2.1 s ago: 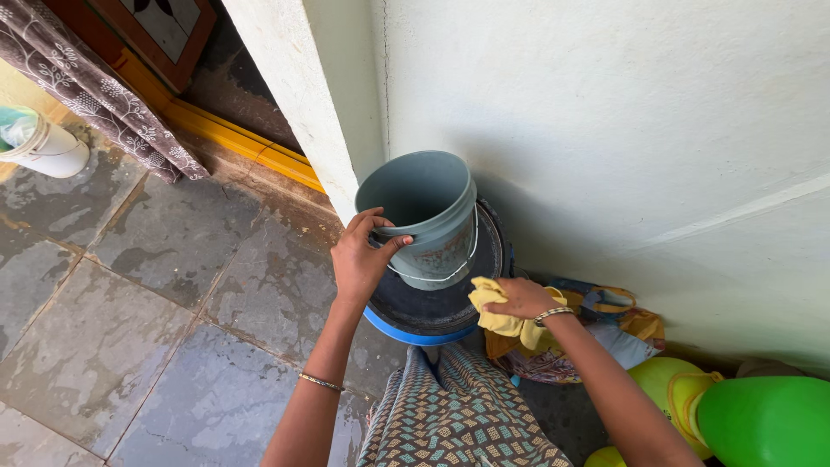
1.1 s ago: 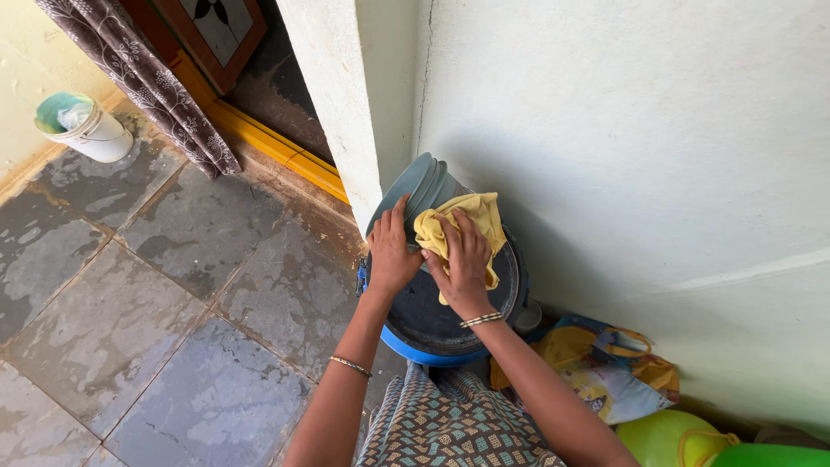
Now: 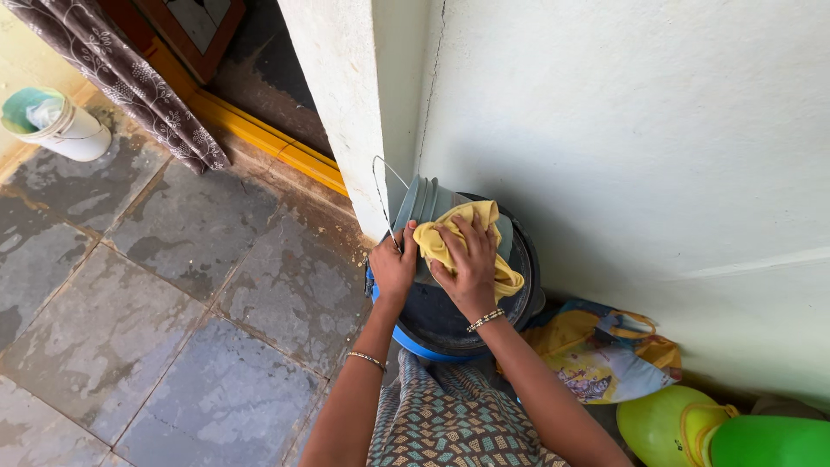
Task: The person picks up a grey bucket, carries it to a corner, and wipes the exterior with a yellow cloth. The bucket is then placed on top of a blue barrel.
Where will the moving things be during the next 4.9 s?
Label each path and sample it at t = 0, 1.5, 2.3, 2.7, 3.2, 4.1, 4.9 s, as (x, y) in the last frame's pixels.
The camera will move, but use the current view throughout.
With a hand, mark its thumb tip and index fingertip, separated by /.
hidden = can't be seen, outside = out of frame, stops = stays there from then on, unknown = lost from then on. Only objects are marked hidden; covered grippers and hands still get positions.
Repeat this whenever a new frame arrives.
grey bucket with wire handle: (447, 231) (449, 248) (451, 244) (452, 244) (455, 238) (459, 241) (461, 250)
yellow cloth: (469, 240) (474, 268) (502, 241) (492, 233) (493, 246) (486, 235) (487, 250)
left hand: (413, 223)/(406, 250) (422, 243)/(404, 267) (425, 224)/(408, 254) (427, 218)/(413, 244) (431, 213)/(412, 239) (428, 218)/(414, 243) (432, 219)/(422, 247)
right hand: (435, 257)/(446, 229) (454, 296)/(465, 262) (489, 198)/(497, 194) (452, 210)/(468, 189) (483, 254)/(494, 224) (450, 245)/(451, 222) (441, 266)/(447, 242)

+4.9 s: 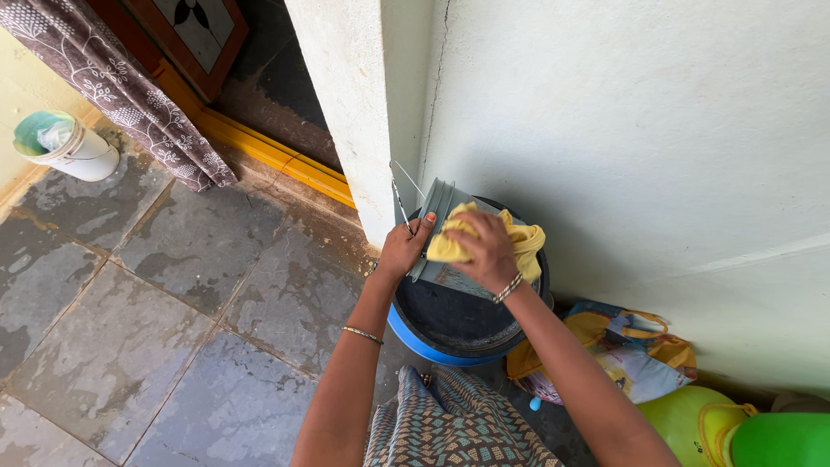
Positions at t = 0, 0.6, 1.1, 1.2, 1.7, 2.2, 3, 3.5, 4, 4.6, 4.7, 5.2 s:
grey bucket with wire handle: (462, 243) (456, 242) (451, 250) (453, 253) (475, 232) (479, 231) (477, 234) (482, 236) (478, 236) (479, 230) stops
yellow cloth: (488, 241) (491, 239) (472, 269) (468, 277) (475, 269) (476, 280) (512, 234) (534, 209) (512, 214) (510, 219) (509, 219) (500, 209)
left hand: (433, 213)/(424, 242) (399, 240)/(380, 243) (440, 221)/(415, 190) (440, 214)/(413, 199) (437, 198)/(435, 220) (448, 204)/(448, 185) (455, 213)/(464, 196) (450, 210)/(460, 193) (448, 209)/(458, 191) (452, 205)/(446, 174) (452, 204)/(446, 173) (448, 192)/(445, 171)
right hand: (443, 259)/(448, 235) (455, 221)/(461, 205) (426, 284)/(441, 260) (426, 293)/(437, 271) (447, 282)/(440, 270) (446, 290)/(439, 282) (487, 178)/(493, 172) (561, 168)/(554, 167) (495, 239)/(505, 204) (498, 231)/(496, 203) (494, 240)/(493, 208) (485, 244)/(470, 230)

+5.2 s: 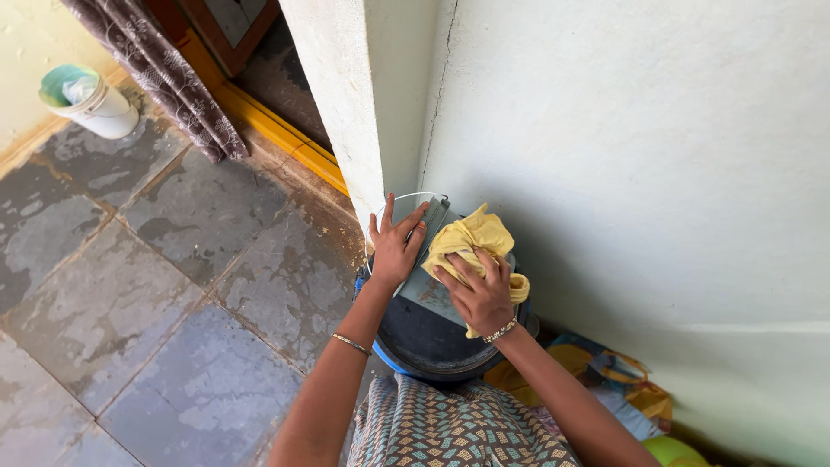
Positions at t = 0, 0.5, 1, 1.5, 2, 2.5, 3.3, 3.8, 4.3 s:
grey bucket with wire handle: (447, 263) (454, 264) (452, 263) (443, 264) (445, 263) (464, 258) (458, 261) (453, 270) (457, 277)
yellow cloth: (473, 253) (495, 272) (495, 262) (471, 264) (479, 259) (504, 252) (491, 233) (483, 250) (482, 260)
left hand: (424, 225)/(426, 201) (428, 225)/(433, 203) (429, 224)/(432, 203) (428, 226)/(429, 205) (428, 230)/(430, 205) (440, 233)/(429, 212) (434, 232)/(424, 211) (420, 240)/(416, 237) (421, 233)/(420, 247)
right hand: (452, 286)/(438, 270) (468, 222)/(460, 213) (469, 221)/(461, 209) (434, 291)/(423, 271) (458, 282)/(443, 266) (482, 227)/(468, 214) (470, 260)/(451, 242) (463, 284)/(444, 269) (461, 294)/(444, 281)

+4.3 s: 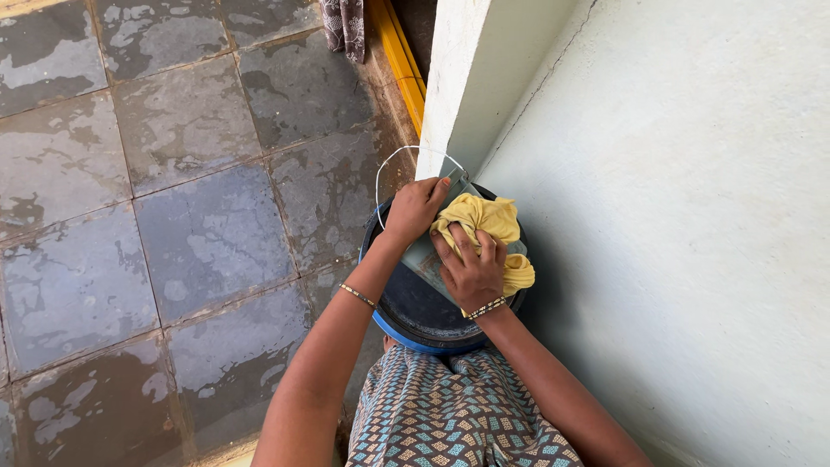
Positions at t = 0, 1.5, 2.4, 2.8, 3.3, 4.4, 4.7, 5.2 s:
grey bucket with wire handle: (454, 244) (457, 243) (456, 245) (462, 242) (469, 249) (449, 225) (451, 223) (445, 227)
yellow cloth: (484, 237) (493, 242) (495, 246) (501, 234) (518, 272) (489, 240) (481, 237) (480, 232)
left hand: (446, 181)/(438, 196) (442, 190)/(440, 181) (436, 197)/(443, 185) (440, 194)/(446, 186) (453, 197)/(451, 188) (439, 181)/(437, 163) (435, 176)/(438, 158) (433, 177)/(435, 158)
right hand: (445, 257)/(435, 233) (453, 256)/(448, 226) (473, 192)/(461, 187) (468, 238)/(464, 213) (495, 304)/(484, 285) (460, 269)/(446, 245) (448, 269)/(435, 250) (443, 225)/(442, 210)

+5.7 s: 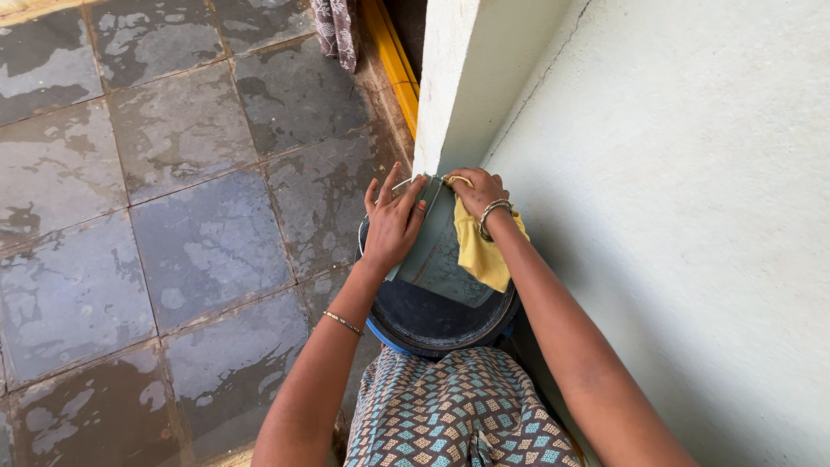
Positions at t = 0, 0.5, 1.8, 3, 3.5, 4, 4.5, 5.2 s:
grey bucket with wire handle: (444, 243) (445, 244) (432, 247) (433, 249) (439, 232) (439, 235) (434, 239) (427, 236)
yellow cloth: (482, 243) (483, 227) (467, 244) (465, 260) (466, 245) (465, 244) (460, 253) (460, 239)
left hand: (423, 203)/(424, 177) (422, 200)/(422, 175) (402, 236)/(400, 203) (412, 197)/(403, 211) (406, 198)/(410, 207) (411, 195)/(410, 173) (411, 197)/(412, 176) (408, 201)/(410, 177)
right hand: (454, 182)/(448, 180) (448, 196)/(446, 189) (436, 254)/(431, 235) (423, 275)/(425, 238) (429, 271)/(426, 242) (428, 269)/(425, 240) (423, 234)/(426, 208) (430, 177)/(437, 174)

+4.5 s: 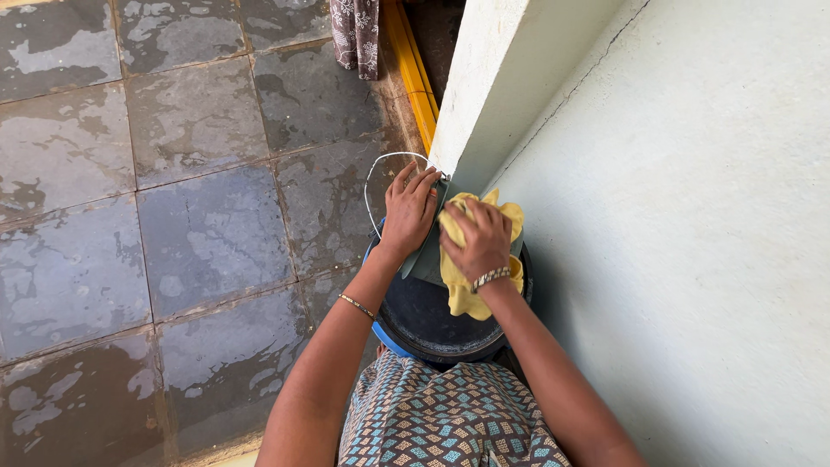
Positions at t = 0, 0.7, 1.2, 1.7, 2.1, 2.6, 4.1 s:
left hand: (434, 193)/(437, 173) (431, 197)/(436, 174) (431, 191)/(436, 173) (434, 185)/(441, 174) (437, 182)/(444, 169) (434, 190)/(443, 177) (435, 221)/(438, 201)
right hand: (442, 231)/(448, 206) (452, 177)/(458, 175) (454, 193)/(458, 180) (442, 247)/(443, 215) (440, 273)/(432, 245) (440, 241)/(446, 221) (437, 260)/(457, 220)

